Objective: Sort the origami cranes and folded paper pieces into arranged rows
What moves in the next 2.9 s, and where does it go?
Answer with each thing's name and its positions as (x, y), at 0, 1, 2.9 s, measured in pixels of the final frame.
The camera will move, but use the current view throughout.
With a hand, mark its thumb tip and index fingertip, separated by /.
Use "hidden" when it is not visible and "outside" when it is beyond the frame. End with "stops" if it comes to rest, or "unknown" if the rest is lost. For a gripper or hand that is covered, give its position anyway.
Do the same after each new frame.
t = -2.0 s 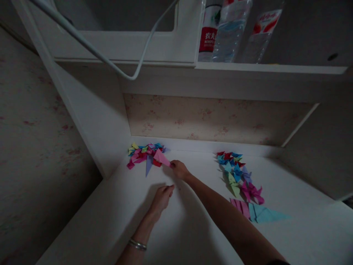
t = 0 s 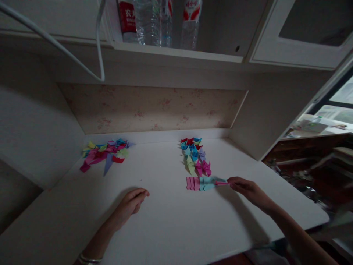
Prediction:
pink folded paper triangle: (222, 183) (214, 184) (218, 182)
red origami crane: (117, 160) (117, 160) (139, 152)
left hand: (147, 194)/(148, 196) (150, 193)/(150, 198) (137, 153)/(139, 153)
right hand: (232, 185)/(228, 184) (233, 186)/(218, 182) (200, 210)/(194, 206)

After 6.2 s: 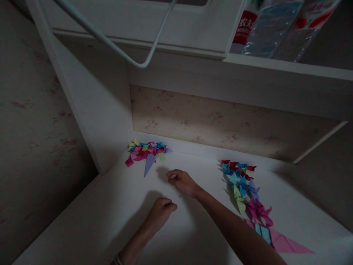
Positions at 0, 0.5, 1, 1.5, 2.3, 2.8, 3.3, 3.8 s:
lavender folded paper triangle: (149, 163) (148, 161) (152, 166) (194, 210) (282, 245) (293, 246) (290, 247) (306, 258)
right hand: (170, 179)/(166, 176) (139, 170)/(148, 164) (160, 178)/(158, 176) (210, 224)/(204, 219) (321, 260)/(308, 251) (329, 257)/(320, 251) (321, 262)/(313, 255) outside

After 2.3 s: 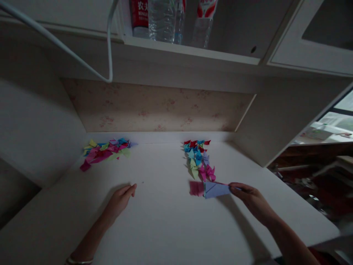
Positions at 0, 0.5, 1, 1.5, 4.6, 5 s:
lavender folded paper triangle: (216, 190) (227, 188) stops
red origami crane: hidden hidden hidden hidden (115, 171) (152, 195)
left hand: (137, 185)/(132, 197) (137, 185)/(132, 196) (135, 187)/(131, 198) (135, 188)/(132, 199) (108, 168)/(108, 169) (147, 188)/(147, 190)
right hand: (232, 189)/(228, 187) (241, 186)/(239, 185) (239, 192)/(237, 189) (228, 218)/(223, 217) (206, 224)/(203, 219) (170, 197)/(167, 198)

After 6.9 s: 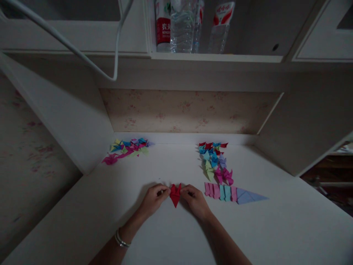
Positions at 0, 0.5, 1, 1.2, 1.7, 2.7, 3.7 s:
red origami crane: (175, 194) (182, 188) (204, 160) (225, 157) (232, 162) (231, 166) (230, 164)
left hand: (170, 190)/(171, 193) (180, 186)/(181, 181) (203, 156)/(204, 155) (223, 153)/(226, 151) (233, 155)/(233, 155) (235, 160)/(233, 158) (166, 184)/(159, 192)
right hand: (182, 190)/(180, 194) (189, 185)/(185, 187) (198, 178)/(191, 179) (191, 180)/(187, 182) (187, 184)/(183, 183) (187, 187)/(182, 188) (184, 190)/(182, 195)

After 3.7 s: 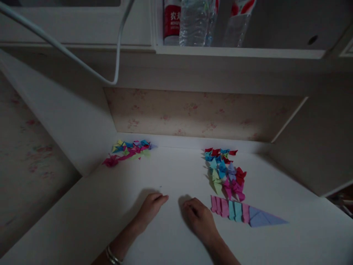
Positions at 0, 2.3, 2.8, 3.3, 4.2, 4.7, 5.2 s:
pink origami crane: hidden (119, 155) (184, 190) (178, 199) (174, 203) (185, 199) (253, 196)
right hand: (187, 205)/(184, 210) (124, 153)/(123, 153) (186, 191)/(185, 188) (180, 200)/(186, 191) (179, 201)/(179, 200) (189, 197)/(187, 201) (259, 193)/(254, 192)

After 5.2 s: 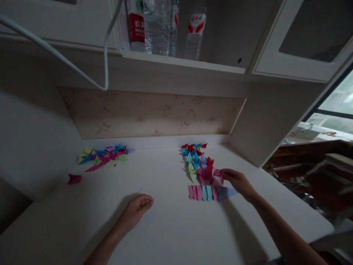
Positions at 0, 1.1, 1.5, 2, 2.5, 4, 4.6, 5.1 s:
magenta origami crane: (74, 179) (74, 179) (74, 179) hidden hidden (165, 186) stops
left hand: (153, 201)/(154, 203) (154, 201)/(154, 202) (148, 200)/(150, 200) (86, 177)/(86, 177) unknown
right hand: (221, 174)/(219, 174) (232, 176)/(225, 169) (196, 207)/(191, 211) (175, 215)/(172, 224) (176, 214)/(172, 223) (171, 185)/(169, 189) stops

